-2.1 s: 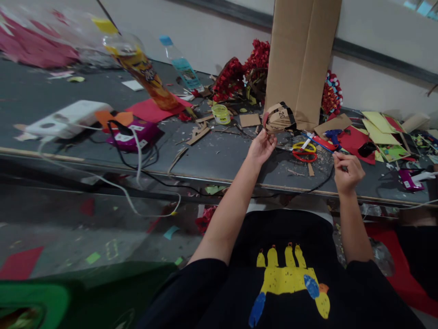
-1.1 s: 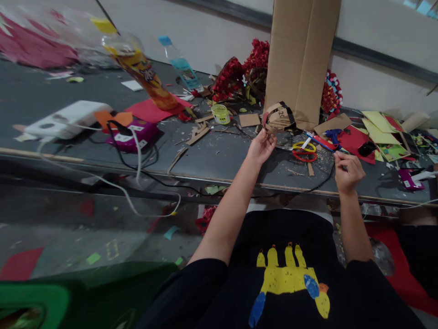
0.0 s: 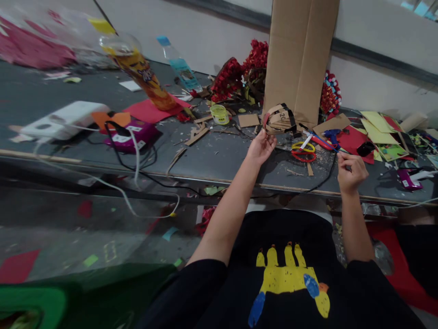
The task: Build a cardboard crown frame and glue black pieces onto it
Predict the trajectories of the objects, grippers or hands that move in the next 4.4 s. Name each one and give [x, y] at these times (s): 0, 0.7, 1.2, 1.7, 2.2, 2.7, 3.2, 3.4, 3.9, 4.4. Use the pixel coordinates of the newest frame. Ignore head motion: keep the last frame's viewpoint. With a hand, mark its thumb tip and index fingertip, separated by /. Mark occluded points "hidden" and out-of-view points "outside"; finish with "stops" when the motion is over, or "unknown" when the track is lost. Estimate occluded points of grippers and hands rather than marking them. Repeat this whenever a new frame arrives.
thin blue paintbrush: [324, 143] [318, 149] [321, 147] [317, 151] [315, 152] [317, 149] [319, 150] [316, 152] [319, 152] [321, 152]
right hand: [339, 156]/[340, 167] [328, 161]/[331, 171] [334, 159]/[336, 170] [327, 163]/[330, 174] [325, 163]/[328, 174] [330, 161]/[331, 172] [330, 164]/[332, 174] [327, 164]/[329, 175] [330, 163]/[331, 173] [332, 163]/[334, 174]

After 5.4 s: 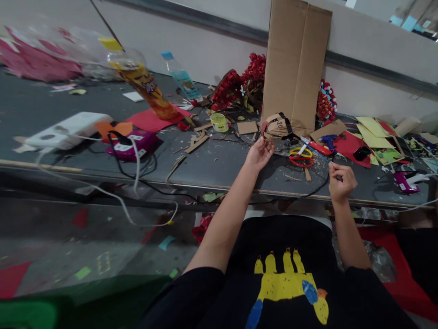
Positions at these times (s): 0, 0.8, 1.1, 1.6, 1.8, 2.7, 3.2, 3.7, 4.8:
cardboard crown frame: [277, 127] [277, 127] [277, 127] [277, 127] [277, 127] [277, 127] [278, 128] [282, 133] [284, 135]
thin blue paintbrush: [318, 156] [318, 157] [317, 157] [314, 159] [315, 158] [319, 157] [321, 154] [325, 150] [322, 154]
left hand: [263, 139]/[265, 138] [262, 139]/[265, 138] [263, 138]/[265, 138] [263, 138]/[266, 137] [263, 138]/[266, 137] [264, 137]/[265, 137] [264, 139]/[265, 138] [272, 138]/[271, 138] [273, 138]/[271, 138]

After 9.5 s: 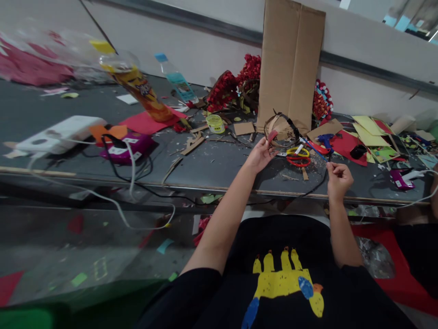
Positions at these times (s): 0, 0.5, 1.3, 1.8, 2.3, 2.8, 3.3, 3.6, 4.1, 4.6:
thin blue paintbrush: [315, 153] [314, 155] [319, 156] [315, 157] stops
right hand: [329, 163]/[333, 173] [325, 166]/[330, 176] [331, 167]/[334, 179] [327, 168]/[330, 178] [328, 169]/[331, 180] [327, 167]/[331, 178] [324, 169]/[327, 179] [323, 171]/[326, 180] [327, 173]/[330, 183] [324, 170]/[327, 180]

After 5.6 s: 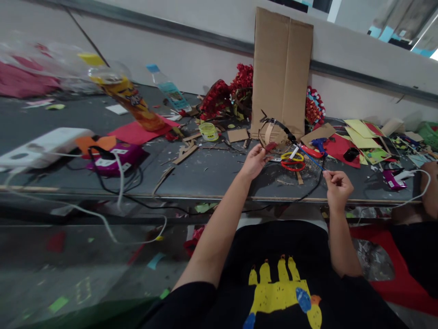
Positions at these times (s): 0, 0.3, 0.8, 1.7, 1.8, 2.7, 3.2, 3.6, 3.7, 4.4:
thin blue paintbrush: [314, 162] [314, 156] [312, 158] [311, 157] [311, 157] [325, 141] stops
right hand: [326, 172]/[332, 183] [326, 167]/[332, 177] [325, 168]/[329, 178] [322, 168]/[328, 177] [322, 169]/[328, 177] [340, 142]/[353, 149] [340, 141]/[350, 146] [345, 140]/[354, 145] stops

